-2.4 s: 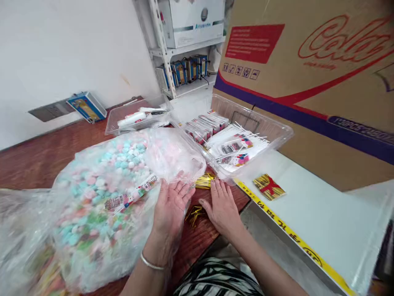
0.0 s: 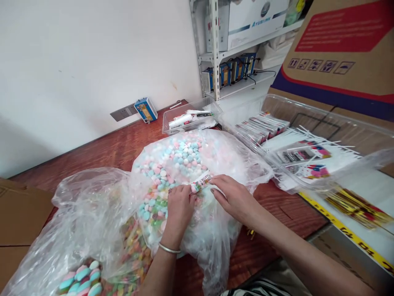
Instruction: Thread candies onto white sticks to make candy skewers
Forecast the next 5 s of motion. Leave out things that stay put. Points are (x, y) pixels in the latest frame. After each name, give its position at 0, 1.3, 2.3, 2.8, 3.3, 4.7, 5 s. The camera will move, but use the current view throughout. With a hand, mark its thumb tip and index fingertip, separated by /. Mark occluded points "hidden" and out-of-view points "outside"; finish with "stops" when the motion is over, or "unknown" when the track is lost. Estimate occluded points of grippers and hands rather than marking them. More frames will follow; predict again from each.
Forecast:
wrapped candy skewer: (200, 183) (179, 182) (207, 215) (216, 227) (259, 231) (266, 210) (271, 210)
single gold twist tie: hidden hidden hidden (285, 237) hidden (257, 230) (257, 231)
left hand: (195, 193)/(196, 189) (179, 197)/(181, 194) (227, 236)/(225, 226) (240, 254)/(238, 251) (249, 242)/(252, 250) (261, 229)/(259, 229) (253, 232)/(257, 229)
right hand: (215, 189)/(207, 186) (196, 181)/(195, 171) (230, 244)/(229, 249) (291, 240)/(287, 241) (293, 215)/(291, 220) (264, 231)/(259, 233) (264, 233)/(262, 239)

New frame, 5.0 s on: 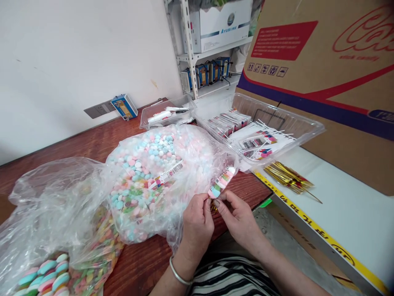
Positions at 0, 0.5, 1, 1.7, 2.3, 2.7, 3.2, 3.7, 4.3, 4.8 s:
wrapped candy skewer: (222, 182) (213, 178) (233, 205) (204, 246) (155, 219) outside hidden hidden hidden hidden
single gold twist tie: (214, 201) (208, 197) (206, 198) (200, 202) (175, 238) hidden hidden hidden hidden hidden
clear printed candy wrapper: (166, 174) (166, 174) (166, 174) (166, 174) (166, 174) (166, 174) (167, 175) (164, 168) (170, 189) (165, 202)
left hand: (208, 202)/(213, 199) (206, 197)/(210, 199) (191, 209)/(199, 207) (212, 216)/(163, 174) (128, 223)/(151, 194) outside (90, 288)/(79, 286) (168, 183)/(173, 180) (160, 196)/(163, 194) (165, 197)/(165, 197)
right hand: (215, 200)/(215, 206) (211, 198)/(210, 200) (226, 196)/(224, 197) (204, 210)/(211, 217) (172, 239)/(178, 242) (125, 291)/(124, 287) (175, 165)/(172, 163) (170, 165)/(172, 170) (181, 182)/(179, 185) (176, 194)/(180, 197)

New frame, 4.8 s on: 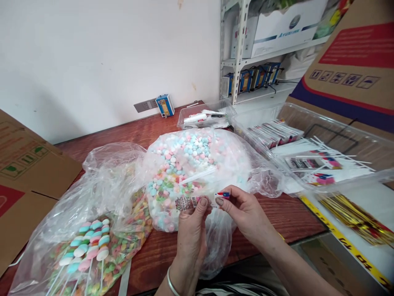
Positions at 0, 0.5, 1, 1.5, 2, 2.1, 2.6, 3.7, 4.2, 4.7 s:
clear printed candy wrapper: (201, 201) (196, 206) (189, 207) (189, 208) (166, 223) (137, 252) outside (54, 280) (117, 231) (140, 218)
pastel candy skewer on white stick: hidden hidden hidden hidden hidden hidden (73, 265) (114, 245) (149, 237) (182, 229)
left hand: (205, 197)/(202, 197) (194, 198)/(193, 203) (183, 202)/(183, 202) (184, 200)/(187, 204) (149, 215)/(159, 220) (100, 246)/(119, 249) unknown
right hand: (216, 198)/(218, 201) (213, 200)/(219, 216) (207, 207)/(204, 209) (200, 220)/(198, 210) (199, 220)/(189, 213) (181, 217)/(173, 212) (70, 284)/(77, 293) (144, 266)/(145, 272) unknown

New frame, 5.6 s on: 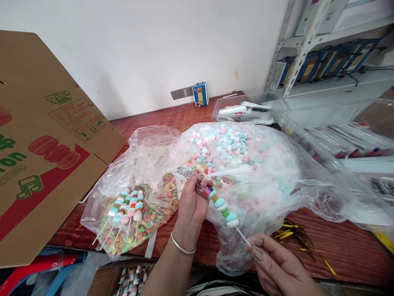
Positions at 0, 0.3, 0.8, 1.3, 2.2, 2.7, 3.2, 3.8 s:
clear printed candy wrapper: (196, 181) (201, 181) (204, 178) (210, 178) (214, 183) (217, 184) stops
pastel candy skewer on white stick: (220, 205) (225, 205) (225, 208) (229, 204) (231, 204) (232, 204) (232, 203) (234, 201)
left hand: (199, 170)/(198, 174) (205, 169)/(204, 179) (210, 171)/(211, 173) (209, 169)/(222, 169) (219, 177)/(220, 174) (226, 179)/(229, 179) (219, 173)/(221, 171) (221, 174)/(226, 176)
right hand: (252, 247)/(246, 256) (248, 244)/(244, 256) (253, 241)/(249, 257) (256, 236)/(253, 252) (258, 241)/(255, 253) (255, 242)/(254, 248) (258, 239)/(255, 246) (259, 230)/(253, 243)

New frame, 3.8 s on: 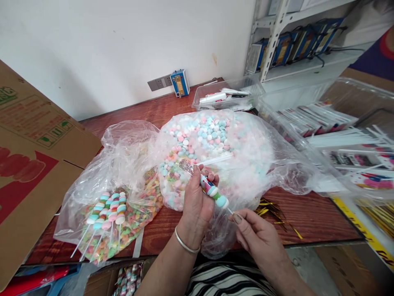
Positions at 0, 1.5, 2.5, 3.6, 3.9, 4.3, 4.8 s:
clear printed candy wrapper: (197, 175) (204, 170) (200, 177) (205, 175) (207, 178) (204, 178) (203, 176)
left hand: (198, 165)/(203, 167) (218, 173)/(220, 174) (196, 164)/(202, 166) (209, 164)/(212, 168) (214, 169)/(218, 173) (210, 168)/(214, 170) (204, 163)/(207, 162)
right hand: (235, 214)/(232, 227) (233, 211)/(228, 223) (229, 213)/(229, 225) (234, 212)/(229, 213) (232, 205)/(230, 215) (231, 204)/(226, 220) (232, 209)/(228, 212)

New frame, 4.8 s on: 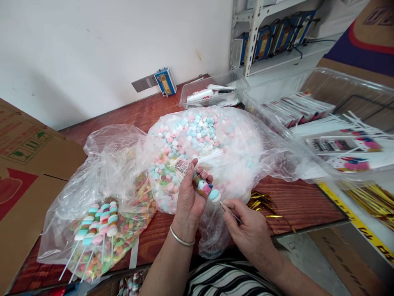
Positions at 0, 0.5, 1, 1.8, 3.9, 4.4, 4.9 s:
clear printed candy wrapper: (193, 177) (197, 174) (197, 175) (200, 173) hidden hidden (156, 190)
pastel candy skewer on white stick: (204, 187) (205, 185) (206, 185) (210, 183) hidden hidden (164, 196)
left hand: (193, 164)/(196, 162) (192, 163)/(194, 162) (192, 165)/(195, 165) (206, 173)/(203, 163) unknown

